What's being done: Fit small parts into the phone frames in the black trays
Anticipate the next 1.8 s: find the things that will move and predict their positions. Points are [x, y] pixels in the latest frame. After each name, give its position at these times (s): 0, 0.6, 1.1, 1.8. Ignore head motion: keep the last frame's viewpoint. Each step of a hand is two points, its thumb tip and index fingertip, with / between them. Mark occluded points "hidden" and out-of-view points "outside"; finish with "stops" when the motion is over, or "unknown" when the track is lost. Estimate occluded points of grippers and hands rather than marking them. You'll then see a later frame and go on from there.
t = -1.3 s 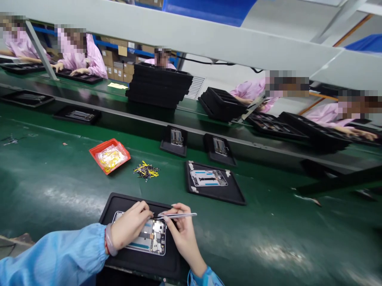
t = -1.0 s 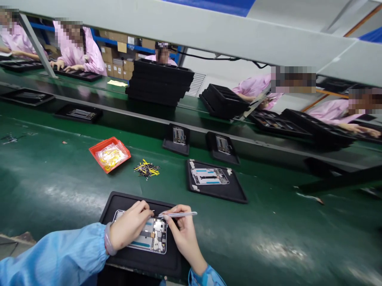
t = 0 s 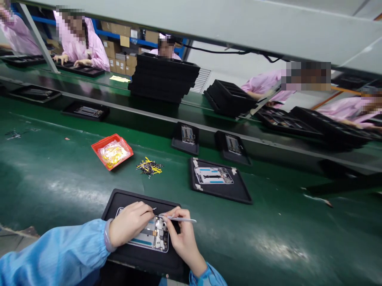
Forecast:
silver tweezers: [178, 219] [181, 217] [180, 207] [174, 213]
left hand: [151, 216]/[153, 219] [153, 220]/[155, 219] [147, 217]/[150, 219] [145, 212]/[147, 218]
right hand: [167, 216]/[172, 220] [172, 215]/[171, 217] [169, 208]/[175, 205] [163, 211]/[169, 212]

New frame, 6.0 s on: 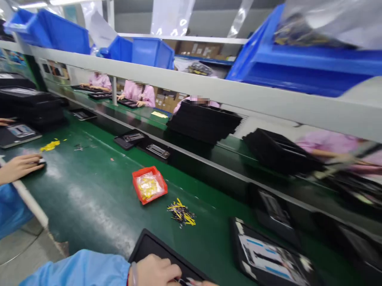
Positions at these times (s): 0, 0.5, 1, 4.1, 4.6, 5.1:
silver tweezers: hidden outside outside hidden hidden [219, 178]
black tray with phone frame: [167, 266] [167, 266] [167, 266] hidden hidden [225, 173]

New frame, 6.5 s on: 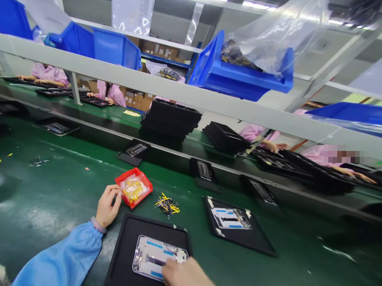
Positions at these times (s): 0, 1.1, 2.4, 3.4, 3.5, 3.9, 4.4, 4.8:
silver tweezers: hidden [165, 194] [145, 176] [139, 182] [139, 182] [140, 184] [147, 179] [147, 182]
left hand: [118, 193]/[122, 196] [131, 195]/[135, 193] [125, 179]/[129, 180] [131, 186]/[132, 186] [131, 186]/[132, 186] [131, 186]/[134, 186] [130, 184]/[134, 182] [137, 189]/[139, 184]

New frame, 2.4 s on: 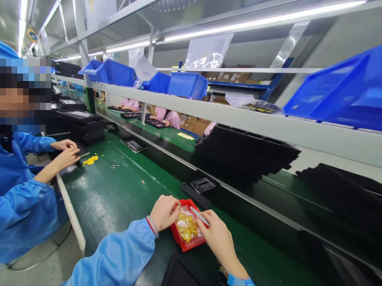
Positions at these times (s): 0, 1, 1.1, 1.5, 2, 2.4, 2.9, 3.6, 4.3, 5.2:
silver tweezers: [199, 215] [192, 219] [191, 219] [193, 223] [202, 221] [202, 225] [229, 268] outside outside outside
left hand: [176, 208]/[180, 211] [181, 219]/[182, 220] [181, 219]/[182, 219] [181, 220]/[184, 221] [179, 215]/[184, 216] [188, 227]/[191, 221] [198, 254]/[199, 256] outside outside outside
right hand: [198, 218]/[193, 220] [190, 224]/[184, 220] [190, 223]/[184, 220] [191, 225]/[184, 221] [197, 224]/[194, 220] [195, 226]/[193, 223] unknown

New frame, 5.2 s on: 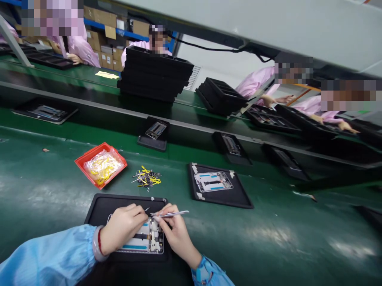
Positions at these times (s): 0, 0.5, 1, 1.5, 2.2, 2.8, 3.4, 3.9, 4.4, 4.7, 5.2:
silver tweezers: [171, 214] [171, 215] [171, 218] [186, 216] [169, 211] [168, 211] [166, 212] [165, 214] stops
left hand: [148, 218]/[146, 222] [141, 217]/[144, 223] [143, 220]/[145, 224] [142, 221]/[147, 222] [138, 219]/[142, 220] [134, 216]/[141, 222] [137, 214]/[140, 221] [137, 215]/[140, 222] [134, 216]/[139, 221] [134, 224]/[140, 225] [136, 221]/[139, 223]
right hand: [158, 216]/[160, 218] [159, 217]/[160, 218] [159, 219]/[159, 220] [171, 217]/[172, 213] [155, 216]/[160, 211] [154, 215]/[158, 212] [152, 216]/[157, 213] [151, 217]/[155, 214] [150, 218]/[147, 219] [150, 217]/[149, 218] [151, 218]/[149, 216]

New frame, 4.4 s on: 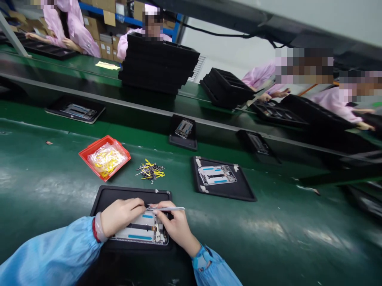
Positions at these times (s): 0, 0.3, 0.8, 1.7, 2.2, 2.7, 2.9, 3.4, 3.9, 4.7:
silver tweezers: [167, 209] [167, 207] [168, 208] [168, 210] [169, 209] [168, 208] [169, 212] [179, 213] [175, 216] [164, 219]
right hand: [155, 210]/[152, 211] [155, 209]/[153, 210] [155, 210]/[154, 208] [155, 210]/[152, 208] [155, 210]/[153, 208] [156, 209]/[153, 208] [157, 210]/[153, 210] [165, 213]/[167, 212] [160, 215]/[160, 214] [160, 218]/[152, 216]

